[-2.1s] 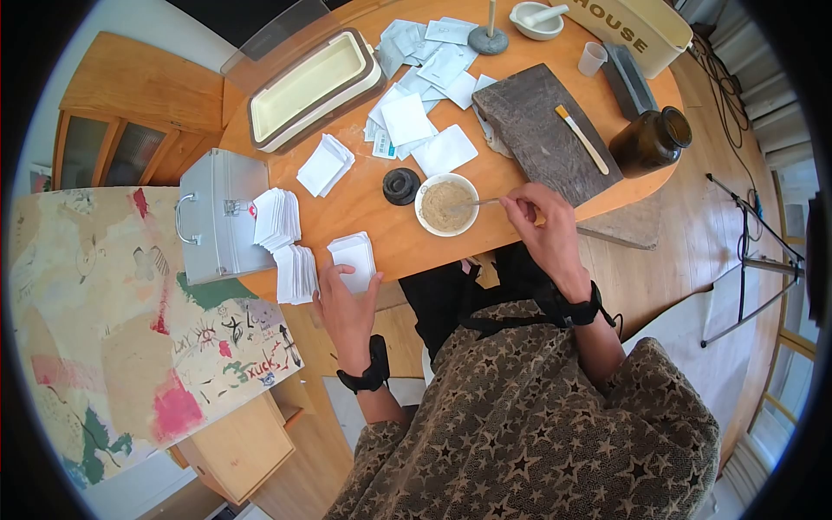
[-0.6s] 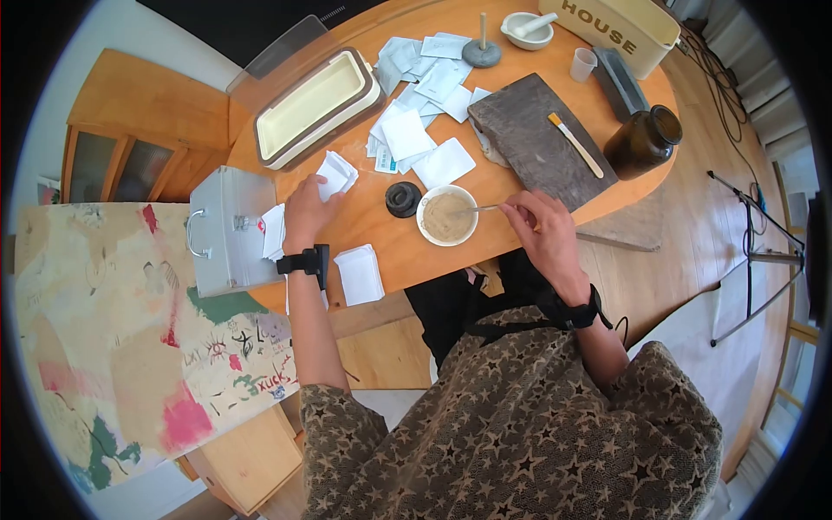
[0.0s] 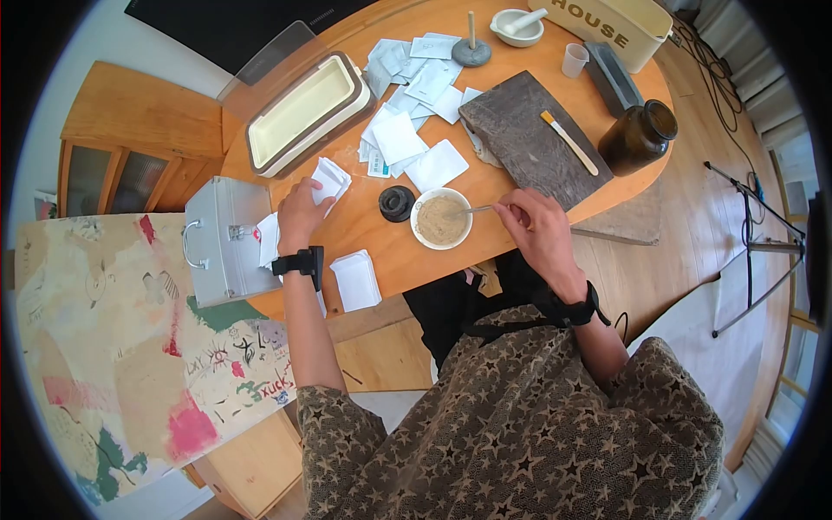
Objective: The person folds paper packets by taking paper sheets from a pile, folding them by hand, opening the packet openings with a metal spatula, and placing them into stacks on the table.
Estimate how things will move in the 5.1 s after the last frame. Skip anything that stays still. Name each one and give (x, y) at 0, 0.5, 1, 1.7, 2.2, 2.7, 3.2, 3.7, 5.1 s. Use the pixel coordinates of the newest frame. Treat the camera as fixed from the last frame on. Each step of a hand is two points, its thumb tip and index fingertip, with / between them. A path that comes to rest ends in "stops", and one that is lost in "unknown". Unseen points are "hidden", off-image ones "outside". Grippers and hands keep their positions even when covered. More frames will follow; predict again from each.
white paper packet: (326, 182) (325, 184) (322, 188) (372, 227) (406, 233) (418, 236) (413, 238) (368, 261) (356, 280)
left hand: (331, 200)/(316, 187) (332, 203)/(312, 185) (331, 202)/(308, 183) (385, 237)/(364, 203) (417, 256)/(400, 214) (429, 254)/(407, 210) (428, 256)/(393, 213) (389, 268)/(352, 251) (378, 293)/(348, 289)
right hand: (497, 209)/(505, 211) (498, 208)/(506, 210) (499, 208)/(506, 210) (510, 198)/(517, 200) (500, 203)/(507, 204) (492, 213)/(498, 211) (494, 213)/(499, 210) (502, 206)/(510, 206) (498, 214)/(507, 217)

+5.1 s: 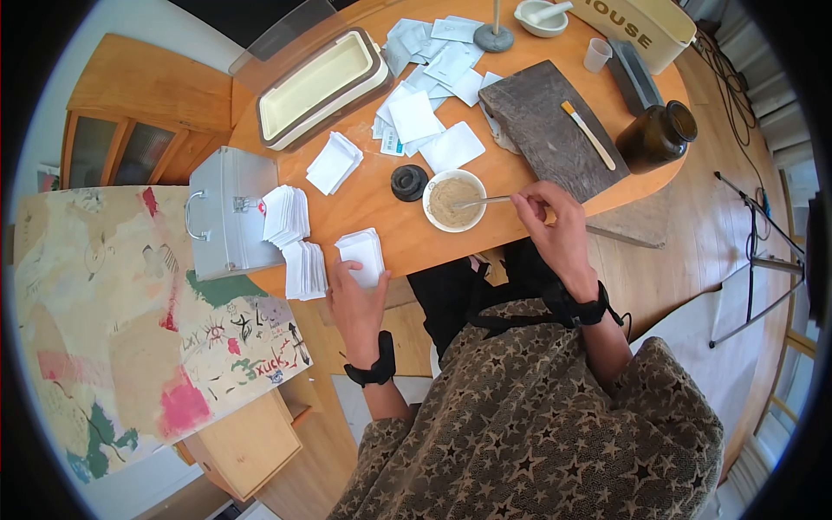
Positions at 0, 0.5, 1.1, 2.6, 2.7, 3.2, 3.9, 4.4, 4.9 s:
white paper packet: (331, 164) (331, 164) (331, 164) (337, 160) (337, 161) (337, 160) (336, 160) (330, 164) (346, 186)
left hand: (384, 273)/(353, 267) (382, 274)/(351, 266) (386, 275)/(355, 266) (339, 182)/(324, 172) (339, 182)/(325, 172) (335, 183)/(323, 171) (337, 182)/(320, 165) (336, 178)/(315, 163) (358, 205)/(332, 181)

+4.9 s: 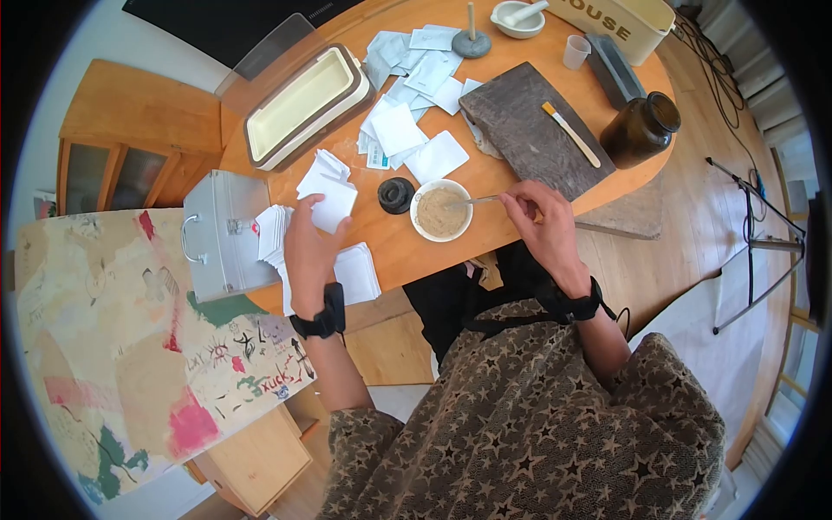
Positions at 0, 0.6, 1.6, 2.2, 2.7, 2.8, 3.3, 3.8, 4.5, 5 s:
metal spatula: (484, 199) (465, 206) (468, 205) (469, 204) (470, 203) (472, 203) (475, 204) stops
white paper packet: (333, 204) (404, 238) (411, 235) (420, 239) (424, 237) (424, 237) (427, 241) (428, 240) (431, 230) (434, 210)
left hand: (347, 221)/(319, 199) (412, 260)/(385, 229) (417, 261)/(388, 231) (424, 265)/(397, 228) (427, 265)/(400, 227) (425, 265)/(400, 226) (430, 264)/(403, 214) (430, 265)/(403, 213) (435, 252)/(410, 204) (437, 235)/(412, 188)

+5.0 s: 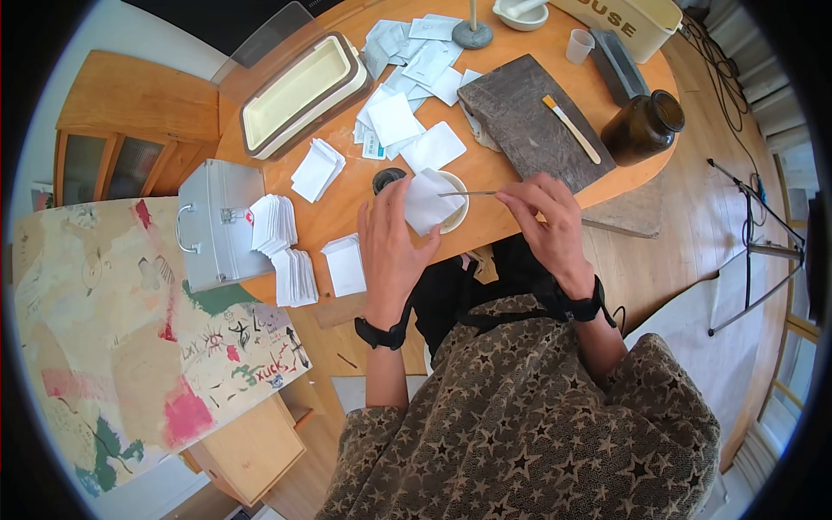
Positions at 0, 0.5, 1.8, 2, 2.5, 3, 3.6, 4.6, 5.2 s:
white paper packet: (429, 203) (394, 219) (333, 267) (332, 265) (332, 265) (341, 273) stops
white paper packet: (316, 172) (316, 172) (316, 172) (316, 172) (316, 172) (316, 172) (320, 167) (319, 168) (362, 205)
left hand: (431, 227)/(406, 180) (413, 238)/(379, 193) (361, 278)/(332, 274) (362, 278)/(333, 272) (361, 277)/(334, 270) (338, 227)/(317, 216) (327, 188)/(308, 178) (322, 186)/(303, 173) (370, 224)/(344, 203)

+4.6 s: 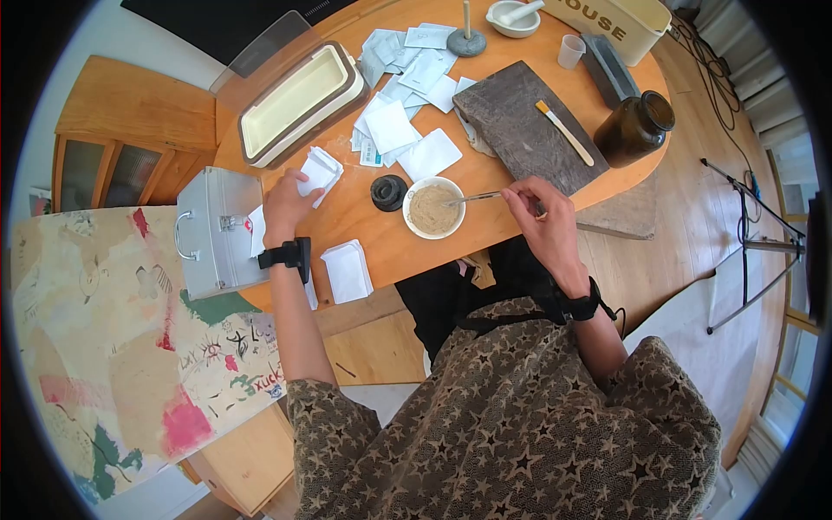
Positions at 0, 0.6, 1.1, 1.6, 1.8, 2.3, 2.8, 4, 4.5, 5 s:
metal spatula: (484, 196) (474, 195) (464, 199) (457, 214) (452, 214) (456, 200) (460, 200) hidden (469, 198) (472, 199)
white paper packet: (317, 175) (360, 211) (407, 227) (412, 224) (406, 226) (351, 265) (336, 271) stops
left hand: (320, 193)/(301, 181) (368, 230)/(343, 209) (415, 249)/(390, 225) (422, 249)/(395, 228) (421, 251)/(393, 231) (381, 277)/(352, 266) (363, 281)/(335, 280) (346, 255)/(319, 250) (325, 201)/(304, 190) (324, 194)/(306, 181)
right hand: (504, 194)/(514, 197) (501, 195)/(510, 199) (491, 198)/(500, 200) (481, 212)/(486, 209) (479, 218)/(480, 213) (489, 199)/(493, 196) (491, 198)/(495, 196) unknown

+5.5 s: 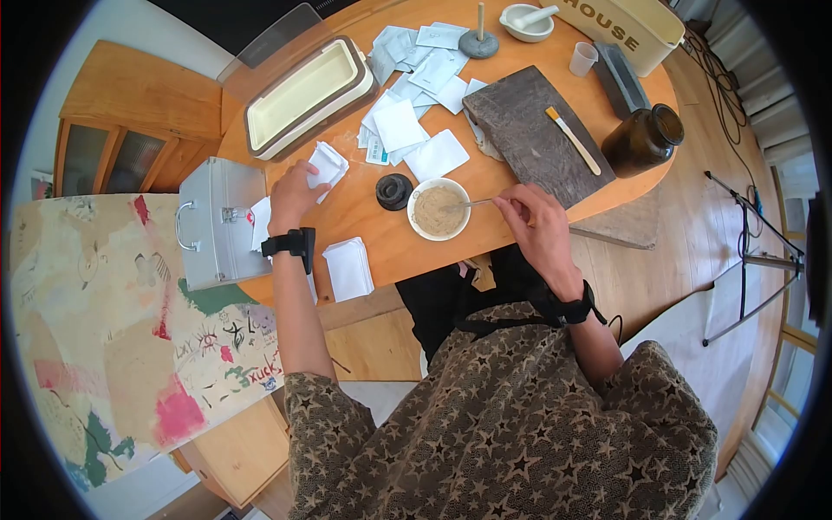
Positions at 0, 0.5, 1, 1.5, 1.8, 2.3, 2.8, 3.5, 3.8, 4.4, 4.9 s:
metal spatula: (478, 203) (479, 202) (479, 202) (480, 201) (475, 200) (471, 204) (467, 207) (462, 206) (469, 199) stops
white paper packet: (324, 169) (325, 168) (319, 168) (350, 212) (387, 226) (416, 231) (426, 225) (413, 228) (378, 241) (345, 268) (346, 268)
left hand: (327, 188)/(311, 172) (328, 189)/(311, 171) (329, 186)/(304, 167) (369, 223)/(337, 197) (402, 248)/(377, 206) (426, 256)/(408, 209) (435, 252)/(413, 200) (426, 254)/(399, 201) (398, 262)/(359, 219) (362, 275)/(322, 265) (367, 276)/(328, 268)

